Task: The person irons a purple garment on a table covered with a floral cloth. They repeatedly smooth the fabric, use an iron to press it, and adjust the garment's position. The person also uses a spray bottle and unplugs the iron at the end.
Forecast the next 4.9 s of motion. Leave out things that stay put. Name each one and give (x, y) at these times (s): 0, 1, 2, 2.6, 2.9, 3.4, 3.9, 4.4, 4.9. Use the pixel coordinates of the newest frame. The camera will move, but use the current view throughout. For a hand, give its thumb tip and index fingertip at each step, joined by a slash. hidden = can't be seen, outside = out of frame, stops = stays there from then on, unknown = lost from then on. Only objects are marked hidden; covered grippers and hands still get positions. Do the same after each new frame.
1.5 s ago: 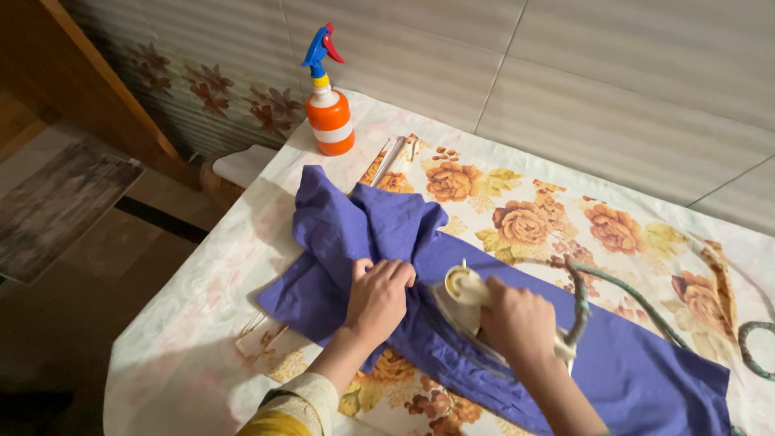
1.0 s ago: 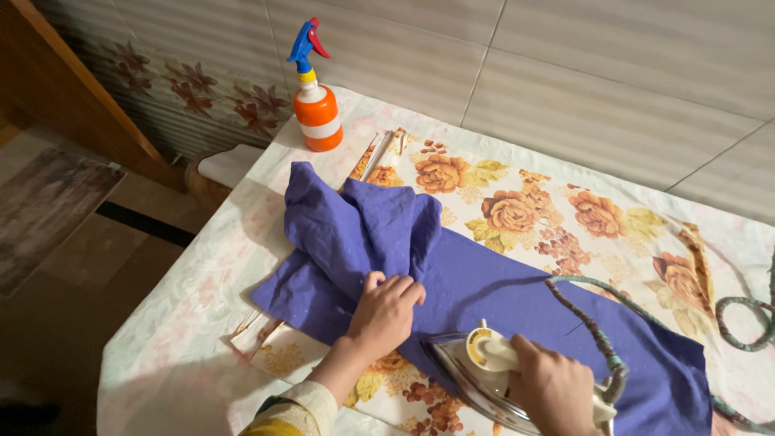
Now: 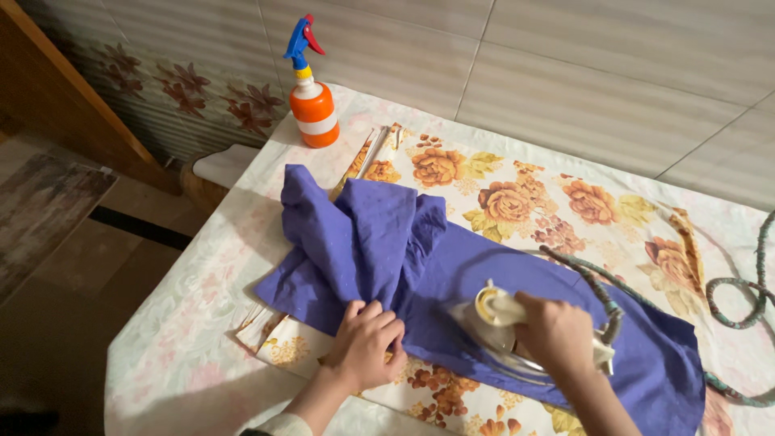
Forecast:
cream electric iron: (515, 334) (502, 317) (455, 255) (495, 347) (528, 288) (538, 217) (542, 212) stops
purple garment: (448, 291) (435, 279) (422, 300) (432, 280) (437, 275) (437, 275) (442, 279) (441, 284) (447, 287)
left hand: (399, 344)/(391, 346) (367, 258)/(374, 246) (363, 293)/(364, 276) (394, 302)/(389, 284) (404, 314)/(402, 295) (402, 317)/(382, 287) (393, 313)/(368, 294) (408, 312)/(369, 314) (416, 301)/(405, 311)
right hand: (524, 318)/(515, 305) (510, 309)/(499, 289) (452, 238)/(451, 231) (499, 327)/(492, 313) (532, 269)/(529, 260) (552, 202)/(550, 175) (537, 220)/(538, 179) (464, 386)/(451, 336) (486, 356)/(483, 336)

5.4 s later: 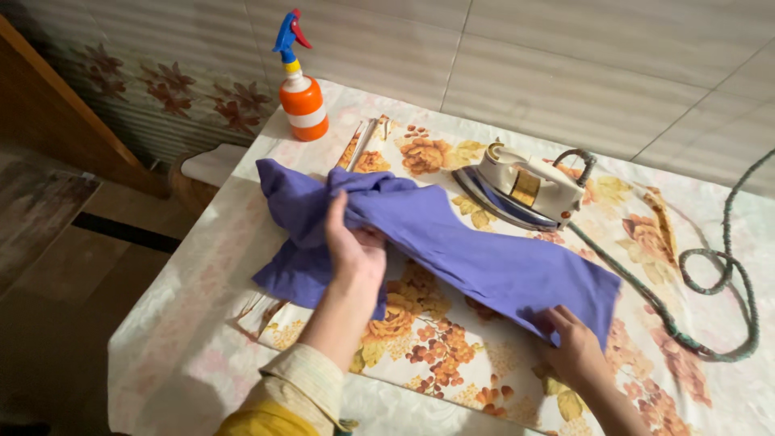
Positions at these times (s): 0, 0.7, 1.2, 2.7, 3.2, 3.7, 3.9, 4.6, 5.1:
cream electric iron: (524, 190) (524, 190) (524, 190) (524, 190) (514, 187) (513, 188) (523, 191) (502, 218) (466, 204)
purple garment: (430, 236) (439, 260) (438, 239) (412, 229) stops
left hand: (339, 192)/(351, 192) (397, 146)/(382, 158) (409, 170)/(392, 155) (418, 282)/(425, 279) (429, 280)/(434, 270) (425, 282)/(431, 273) (418, 281)/(422, 271) (409, 276)/(409, 263) (397, 277)/(399, 260)
right hand: (543, 347)/(538, 320) (604, 304)/(600, 303) (593, 293)/(615, 269) (575, 283)/(588, 242) (517, 181)/(525, 151) (512, 172)/(520, 160) (534, 183)/(543, 165) (503, 208)/(503, 192) (458, 185)/(471, 173)

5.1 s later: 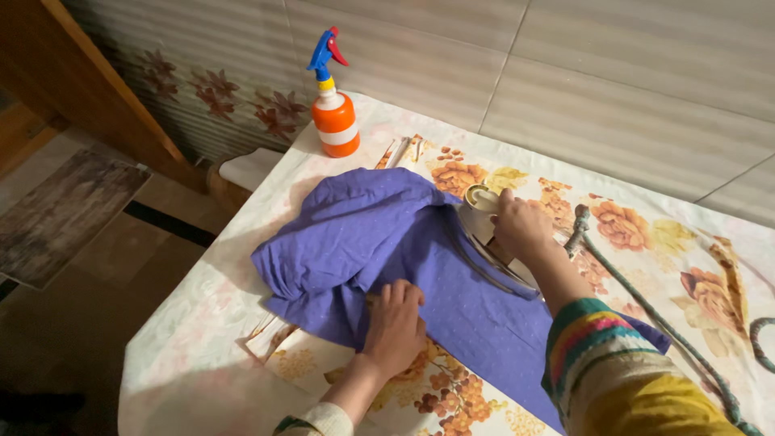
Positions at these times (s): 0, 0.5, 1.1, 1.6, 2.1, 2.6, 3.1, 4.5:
cream electric iron: (500, 240) (467, 291) (448, 254) (453, 328) (553, 372) (593, 311) (613, 375) (717, 365)
left hand: (418, 319)/(421, 301) (373, 283)/(373, 275) (373, 300)/(377, 278) (372, 315)/(376, 286) (428, 337)/(445, 309) (447, 349)/(472, 322) (468, 348)/(489, 321) (483, 353)/(512, 330)
right hand: (493, 218)/(508, 205) (472, 274)/(469, 261) (443, 235)/(453, 218) (452, 305)/(458, 285) (547, 348)/(558, 327) (588, 285)/(598, 273) (605, 359)/(601, 336) (726, 334)/(734, 329)

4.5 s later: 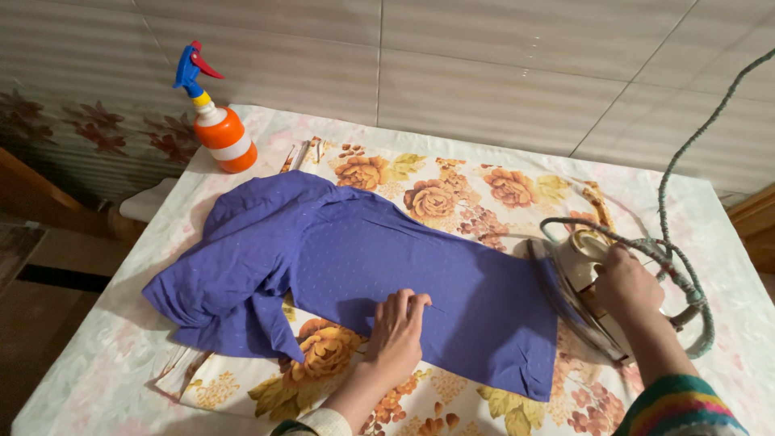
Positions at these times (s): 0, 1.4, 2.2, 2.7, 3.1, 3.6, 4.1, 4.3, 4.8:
cream electric iron: (596, 294) (625, 294) stops
purple garment: (357, 260) (358, 262) (372, 260) (368, 262) (375, 277) (377, 272) (389, 280) (389, 271) (377, 282)
left hand: (402, 330)/(424, 303) (286, 332)/(275, 294) (303, 279)/(288, 266) (285, 244)/(284, 230) (317, 274)/(315, 248) (312, 267)/(319, 257) (354, 264)/(363, 263) (369, 349)/(384, 347) (377, 356)/(385, 364)
right hand: (602, 267)/(609, 261) (388, 322)/(395, 289) (357, 302)/(348, 303) (337, 308)/(341, 274) (389, 265)/(384, 259) (328, 329)/(388, 264) (419, 228)/(391, 210) (382, 242)/(395, 224) (369, 267)/(354, 241)

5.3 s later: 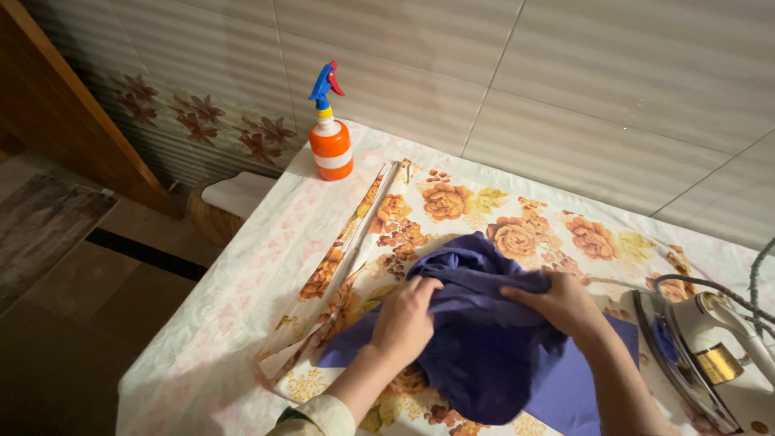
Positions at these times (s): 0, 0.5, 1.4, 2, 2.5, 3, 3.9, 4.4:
purple garment: (478, 327) (485, 327) (500, 346) (502, 336) (488, 319) (497, 323) (484, 312) (502, 321)
left hand: (428, 307)/(436, 285) (416, 277)/(428, 268) (547, 292)/(591, 317) (391, 281)/(364, 268) (373, 225)/(345, 208) (458, 302)/(465, 298) (478, 316)/(481, 303) (496, 301)/(516, 302)
right hand: (512, 285)/(522, 289) (557, 274)/(544, 274) (629, 287)/(562, 277) (674, 325)/(652, 306) (647, 344)/(628, 329) (669, 344)/(646, 322) (557, 336)/(545, 328) (664, 334)/(666, 315)

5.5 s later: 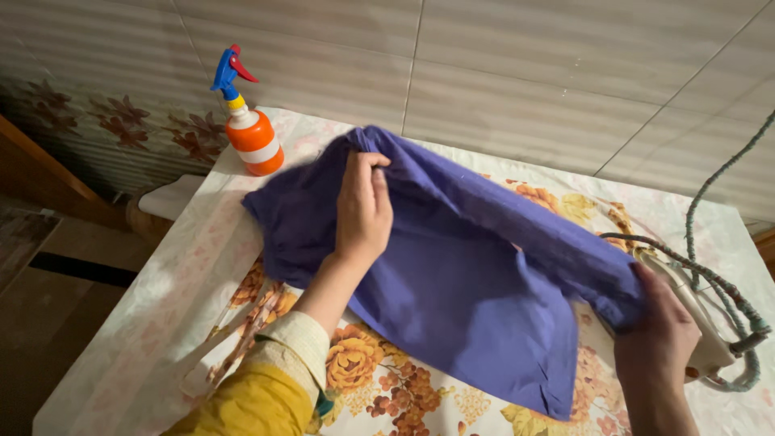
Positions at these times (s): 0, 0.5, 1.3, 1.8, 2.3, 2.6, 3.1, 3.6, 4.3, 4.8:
purple garment: (436, 254) (427, 301) (426, 299) (436, 283) (415, 257) (415, 275) (400, 252) (386, 251) (386, 256) (405, 271)
left hand: (379, 172)/(380, 165) (349, 276)/(353, 278) (440, 372)/(465, 303) (375, 223)/(381, 208) (376, 169)/(362, 140) (431, 241)/(437, 238) (437, 280)/(445, 276) (424, 275)/(429, 252) (387, 284)/(398, 279) (380, 298)/(389, 290)
right hand: (649, 281)/(634, 266) (554, 362)/(562, 319) (571, 357)/(552, 308) (605, 274)/(596, 250) (606, 182)/(598, 180) (510, 251)/(505, 232) (477, 318)/(475, 314) (466, 276)/(463, 267) (475, 269)/(468, 250) (496, 333)/(498, 300)

